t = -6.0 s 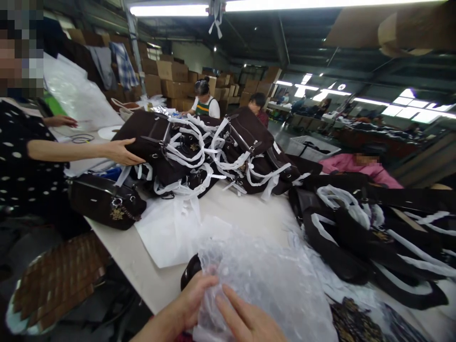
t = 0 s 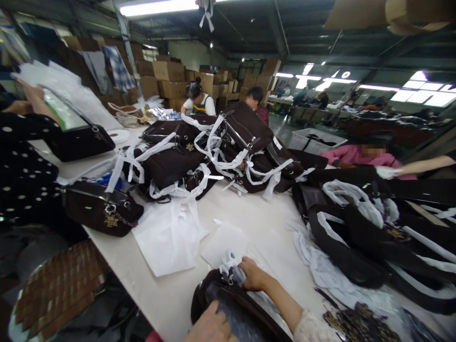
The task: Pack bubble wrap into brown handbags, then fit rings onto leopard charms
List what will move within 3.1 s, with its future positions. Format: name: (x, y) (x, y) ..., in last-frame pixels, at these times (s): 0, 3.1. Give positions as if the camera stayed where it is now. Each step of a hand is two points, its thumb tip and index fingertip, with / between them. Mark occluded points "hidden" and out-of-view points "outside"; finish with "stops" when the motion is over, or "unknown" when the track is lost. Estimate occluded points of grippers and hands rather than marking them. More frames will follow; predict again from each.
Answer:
clear bubble wrap sheet: (241, 321) (229, 316)
dark brown handbag: (234, 309) (243, 320)
left hand: (239, 338)/outside outside
right hand: (232, 275)/(230, 266) (250, 324)/(236, 313)

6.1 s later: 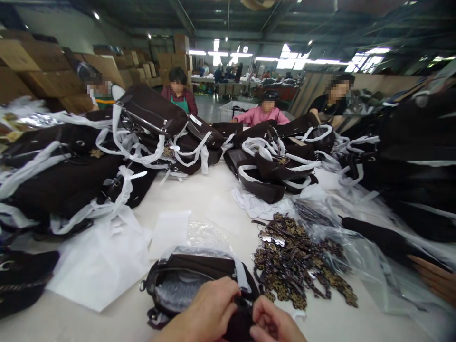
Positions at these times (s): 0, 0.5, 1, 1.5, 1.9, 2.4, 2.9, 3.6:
dark brown handbag: (202, 294) (204, 297) (179, 289) (184, 285) (186, 280) (188, 280) (184, 299) (185, 299)
left hand: (230, 311)/(241, 307) (249, 314)/(244, 308) (232, 277)/(226, 280) (203, 270)/(204, 262) (199, 248)/(198, 240) (208, 247)/(204, 232) (208, 269)/(211, 251) (189, 274)/(192, 260)

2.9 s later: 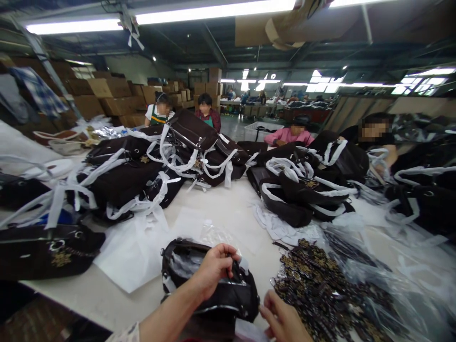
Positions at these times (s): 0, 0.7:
left hand: (233, 268)/(235, 253) (217, 266)/(219, 257)
right hand: (261, 305)/(258, 314) (254, 301)/(251, 301)

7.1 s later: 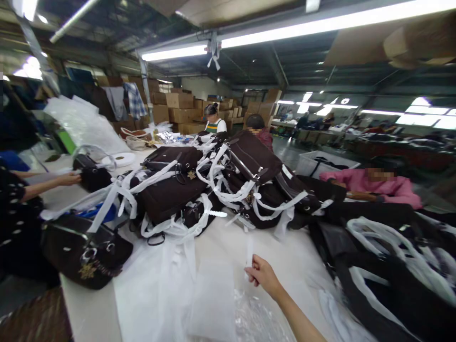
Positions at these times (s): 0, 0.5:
white wrapping strip: (249, 258) outside
right hand: (242, 266)/(243, 267) outside

